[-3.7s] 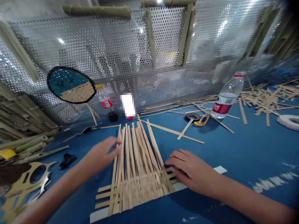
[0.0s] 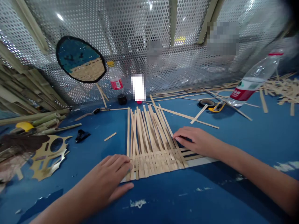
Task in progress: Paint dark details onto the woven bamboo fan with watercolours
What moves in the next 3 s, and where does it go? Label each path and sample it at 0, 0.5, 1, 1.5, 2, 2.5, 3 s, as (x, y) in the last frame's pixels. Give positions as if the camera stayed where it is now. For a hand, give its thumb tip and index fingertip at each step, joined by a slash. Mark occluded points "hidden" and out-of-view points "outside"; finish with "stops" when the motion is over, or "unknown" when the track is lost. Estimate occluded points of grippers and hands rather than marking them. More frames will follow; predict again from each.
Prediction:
left hand: (132, 182)/(132, 170) (132, 176)/(134, 170) (131, 178)/(136, 175) (131, 194)/(136, 183) (119, 164)/(123, 163) (119, 158)/(118, 168) (119, 167)/(130, 159)

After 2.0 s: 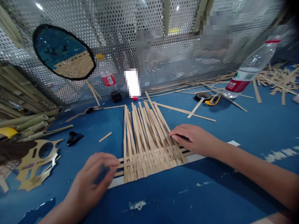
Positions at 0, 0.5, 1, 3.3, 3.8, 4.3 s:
round woven fan with black rim and painted figure: hidden hidden hidden outside (276, 92) outside
left hand: (115, 168)/(119, 167) (114, 161)/(114, 171) (116, 170)/(126, 161) (132, 88)/(129, 88) stops
right hand: (174, 136)/(170, 140) (175, 134)/(170, 137) (175, 134)/(171, 138) outside outside outside

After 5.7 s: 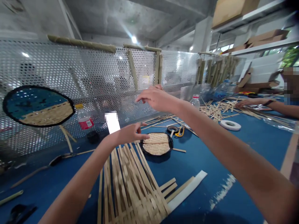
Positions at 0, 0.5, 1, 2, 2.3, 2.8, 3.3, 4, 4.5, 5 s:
round woven fan with black rim and painted figure: (156, 144) (155, 139) (139, 108) (142, 103) (163, 77) (224, 107) (217, 114) (217, 114) (217, 114) hidden
left hand: (150, 138)/(147, 127) (163, 147)/(160, 145) (119, 104)/(118, 106) (118, 101)/(119, 104) (115, 100)/(115, 102) (111, 127)/(109, 128) (114, 134)/(111, 133) (108, 128)/(106, 132) unknown
right hand: (149, 100)/(140, 105) (177, 111)/(172, 112) (159, 124)/(152, 125) (146, 129)/(147, 134) (172, 99)/(172, 104) (218, 116)/(234, 112) (217, 107)/(218, 107) (202, 90)/(193, 85) (168, 124)/(156, 126) (147, 195)/(138, 201)

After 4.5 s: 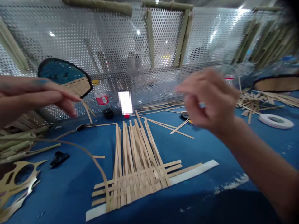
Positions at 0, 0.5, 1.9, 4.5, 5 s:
thin bamboo strip: hidden hidden (158, 124) (174, 97) (183, 100)
flat bamboo strip: hidden hidden hidden (147, 90) (135, 125)
right hand: (183, 100)/(168, 101) (150, 165)/(142, 168) outside/(120, 208) (191, 108)/(189, 113) (185, 110)/(183, 112)

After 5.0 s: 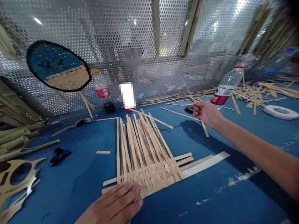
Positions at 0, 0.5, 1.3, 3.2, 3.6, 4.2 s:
thin bamboo strip: (189, 91) (200, 100) stops
flat bamboo strip: (157, 120) (157, 120) (157, 120) (157, 120) (157, 120) (180, 107)
left hand: (128, 213)/(147, 202) (127, 214)/(146, 199) (130, 206)/(136, 175) unknown
right hand: (192, 102)/(189, 105) (191, 104)/(193, 93) (164, 129)/(161, 120) (213, 163)/(200, 159) (164, 129)/(158, 123) (200, 111)/(194, 112)

